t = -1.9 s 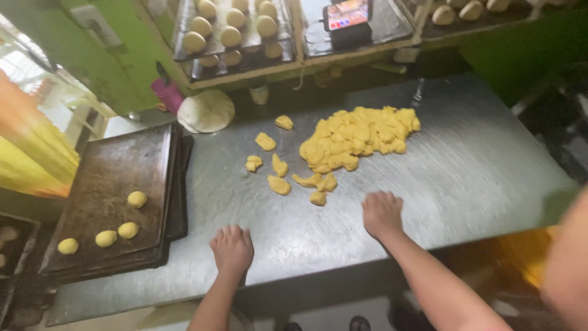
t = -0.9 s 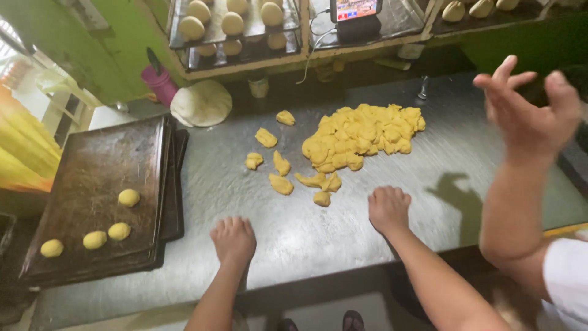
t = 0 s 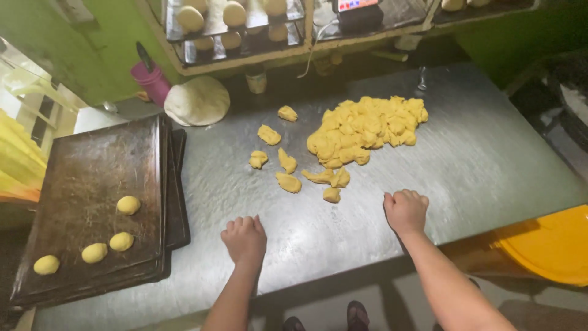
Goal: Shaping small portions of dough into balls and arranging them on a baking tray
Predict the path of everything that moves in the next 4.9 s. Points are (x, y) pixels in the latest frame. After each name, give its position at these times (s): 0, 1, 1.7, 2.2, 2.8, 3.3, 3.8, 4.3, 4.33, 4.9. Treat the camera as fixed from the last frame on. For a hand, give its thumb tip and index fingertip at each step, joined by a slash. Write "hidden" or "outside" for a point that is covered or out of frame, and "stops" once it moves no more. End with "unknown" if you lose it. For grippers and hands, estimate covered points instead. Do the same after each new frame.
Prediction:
yellow dough ball: hidden (373, 192) (326, 221) stops
left hand: (256, 213)/(252, 223) (276, 219)/(274, 216) (303, 186)/(287, 167) (266, 225)/(254, 228) (259, 205)/(251, 214) (264, 207)/(254, 214) (258, 208)/(251, 213) (256, 216)/(249, 223) (256, 210)/(248, 217) (255, 208)/(251, 208)
right hand: (384, 190)/(393, 201) (365, 195)/(372, 185) (324, 193)/(324, 189) (384, 195)/(391, 201) (377, 190)/(384, 193) (389, 179)/(395, 186) (390, 179)/(393, 182) (397, 180)/(397, 185) (391, 175)/(394, 180) (378, 177)/(387, 184)

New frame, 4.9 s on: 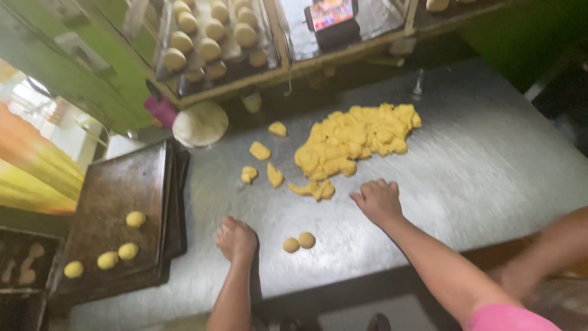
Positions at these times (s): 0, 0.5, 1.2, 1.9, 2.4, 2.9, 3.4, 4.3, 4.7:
yellow dough ball: (290, 245) (290, 245) (290, 245) (290, 245) (288, 251) (85, 239) stops
yellow dough ball: (307, 240) (307, 240) (307, 240) (307, 240) (200, 234) (98, 229) (126, 202) (135, 199) (135, 199)
yellow dough portion: hidden hidden hidden (348, 217) hidden hidden hidden (134, 181) (140, 180)
left hand: (239, 226)/(236, 226) (241, 227)/(238, 233) (246, 229)/(242, 233) (255, 257)/(257, 245) (278, 258)/(280, 243) (92, 246)/(78, 238) (101, 235)/(89, 224) (133, 206)/(130, 200) (163, 198)/(153, 190)
right hand: (356, 195)/(368, 201) (356, 196)/(369, 205) (358, 205)/(370, 213) (342, 222)/(342, 210) (284, 261)/(275, 239) (94, 234)/(89, 223) (124, 211)/(108, 199) (127, 186)/(124, 177) (233, 177)/(240, 166)

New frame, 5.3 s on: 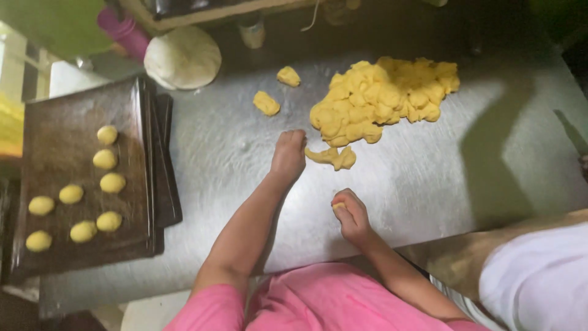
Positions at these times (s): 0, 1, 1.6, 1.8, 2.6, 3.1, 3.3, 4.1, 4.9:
left hand: (304, 143)/(302, 140) (220, 241)/(214, 241) (225, 235)/(221, 237) (233, 243)/(228, 245) (226, 225)/(220, 231) (224, 221)/(219, 220) (216, 239)/(222, 224) (214, 204)/(219, 197) (217, 200)/(212, 209)
right hand: (337, 205)/(332, 203) (307, 234)/(315, 232) (302, 227)/(310, 224) (302, 235)/(312, 231) (307, 210)/(313, 209) (299, 205)/(307, 205) (315, 214)/(313, 214) (291, 193)/(309, 202) (279, 171)/(294, 178)

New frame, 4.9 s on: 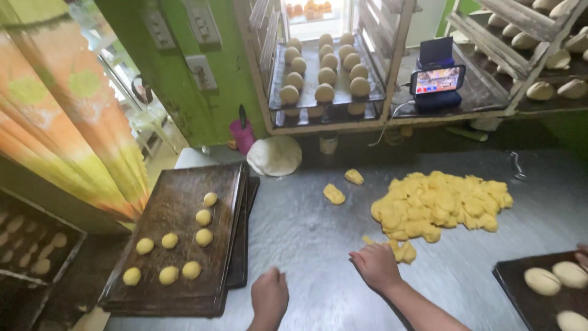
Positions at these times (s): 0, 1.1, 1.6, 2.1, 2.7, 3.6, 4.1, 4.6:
yellow dough portion: hidden hidden (335, 263) (283, 238) (183, 198) stops
yellow dough portion: (404, 252) (404, 252) (404, 252) (392, 248) (391, 286) (389, 287) (471, 320) hidden
yellow dough portion: (371, 242) (371, 242) (371, 242) (377, 244) (372, 274) (368, 271) (331, 273) hidden
left hand: (286, 269)/(279, 277) (292, 279)/(291, 275) (332, 276)/(331, 260) (286, 244)/(280, 229) (187, 201)/(175, 195) (305, 263)/(306, 232) (344, 286)/(337, 278) (316, 292)/(307, 299)
right hand: (347, 251)/(359, 260) (318, 269)/(329, 262) (337, 278)/(341, 264) (390, 252)/(391, 243) (384, 282)/(387, 276) (377, 284)/(387, 280) (462, 316)/(463, 309) (394, 282)/(398, 279)

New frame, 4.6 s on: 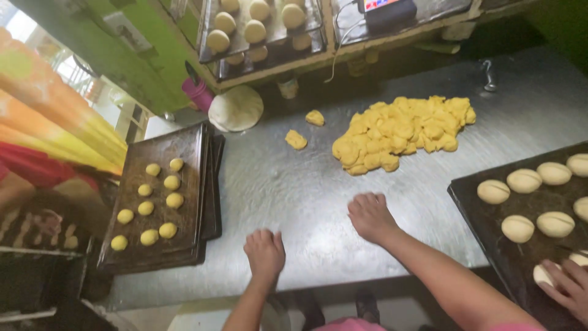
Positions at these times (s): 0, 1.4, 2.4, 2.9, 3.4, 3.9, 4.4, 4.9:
left hand: (278, 234)/(271, 240) (249, 270)/(244, 274) (257, 249)/(253, 250) (262, 249)/(258, 251) (262, 214)/(258, 217) (264, 214)/(256, 220) (254, 248)/(256, 244) (246, 245)/(252, 235)
right hand: (350, 215)/(354, 212) (380, 248)/(392, 252) (374, 233)/(382, 234) (383, 221)/(385, 222) (385, 188)/(395, 192) (393, 185)/(405, 192) (391, 196)/(406, 202) (396, 208)/(409, 218)

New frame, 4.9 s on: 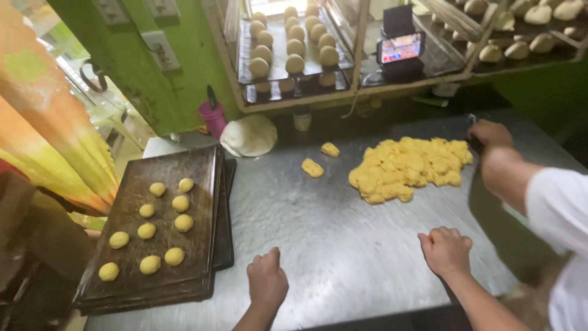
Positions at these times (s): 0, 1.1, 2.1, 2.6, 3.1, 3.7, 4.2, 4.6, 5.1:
yellow dough portion: hidden hidden (323, 243) (120, 181) (132, 192) stops
oblong yellow dough portion: (312, 167) (312, 167) (312, 167) (312, 167) (312, 167) (328, 183) (342, 197) hidden hidden
yellow dough portion: (330, 150) (330, 150) (330, 150) (330, 150) (330, 150) (330, 150) (354, 201) (377, 251) hidden
left hand: (271, 268)/(279, 258) (277, 241)/(273, 242) (322, 262)/(322, 238) (123, 180)/(118, 182) (125, 211)/(98, 196) (334, 163)/(314, 139) (347, 193)/(338, 182) (326, 248)/(317, 250) (292, 230)/(287, 239)
right hand: (421, 233)/(432, 243) (387, 222)/(403, 225) (338, 251)/(342, 218) (347, 240)/(362, 219) (356, 242)/(373, 222) (351, 237)/(363, 215) (355, 243)/(375, 217) (380, 253)/(380, 247) (362, 229)/(367, 229)

